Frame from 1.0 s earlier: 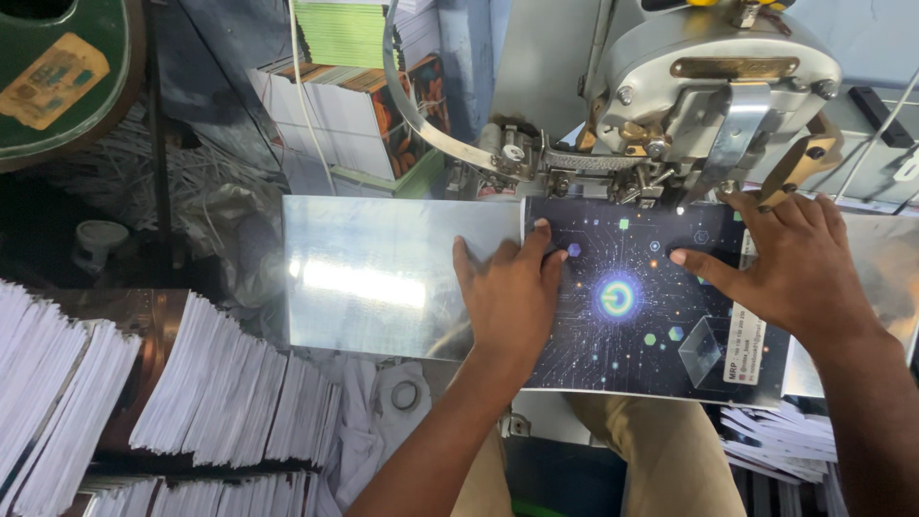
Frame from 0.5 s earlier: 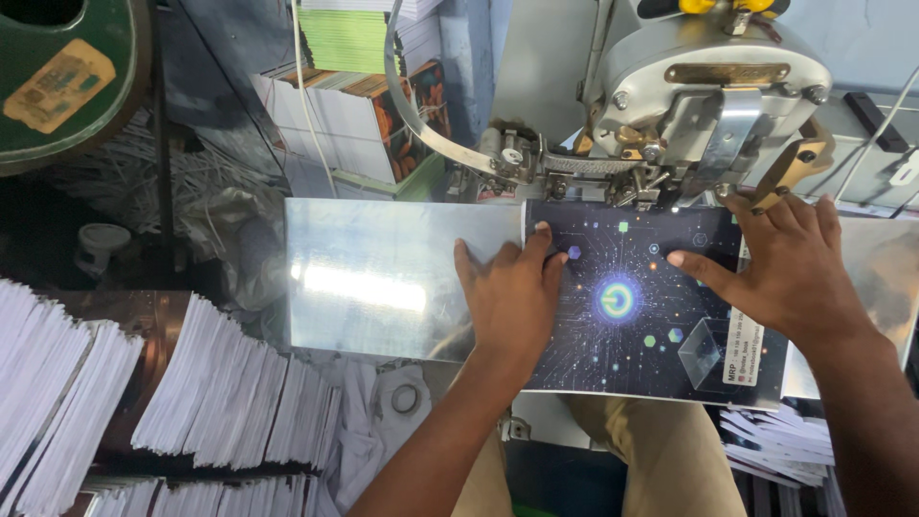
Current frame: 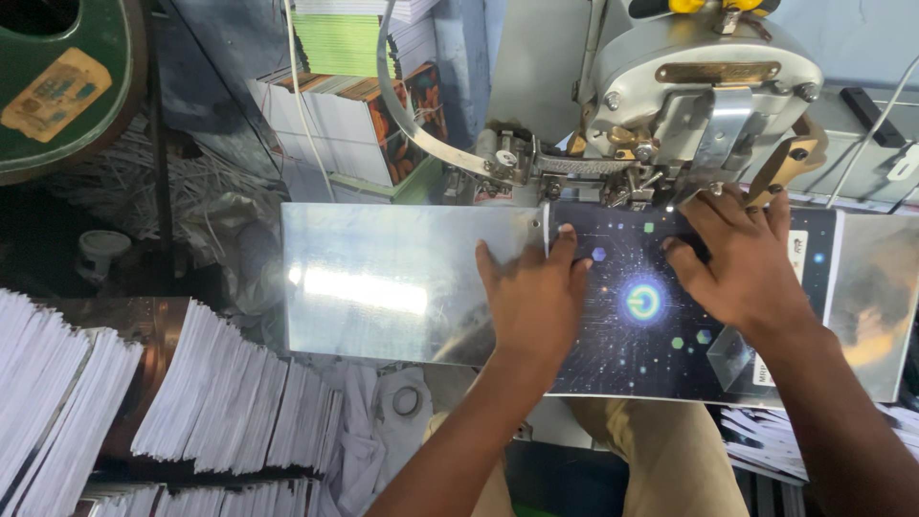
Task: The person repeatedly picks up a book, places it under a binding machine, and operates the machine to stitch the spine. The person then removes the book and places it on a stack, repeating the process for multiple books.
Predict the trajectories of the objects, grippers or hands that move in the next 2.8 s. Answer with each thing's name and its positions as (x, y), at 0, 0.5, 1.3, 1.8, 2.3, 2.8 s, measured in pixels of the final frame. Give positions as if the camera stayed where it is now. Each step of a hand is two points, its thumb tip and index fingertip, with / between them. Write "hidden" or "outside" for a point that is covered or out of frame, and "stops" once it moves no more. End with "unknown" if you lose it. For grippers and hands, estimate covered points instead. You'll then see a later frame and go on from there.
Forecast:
book with dark space-patterned cover: (686, 302) (717, 305) (748, 308) stops
left hand: (583, 265)/(567, 231) (612, 282)/(596, 235) (641, 287)/(625, 235) (647, 287)/(629, 234) stops
right hand: (671, 251)/(682, 204) (650, 247)/(691, 208) (681, 252)/(723, 214) (687, 251)/(734, 215) (684, 252)/(731, 215) (706, 258)/(745, 205)

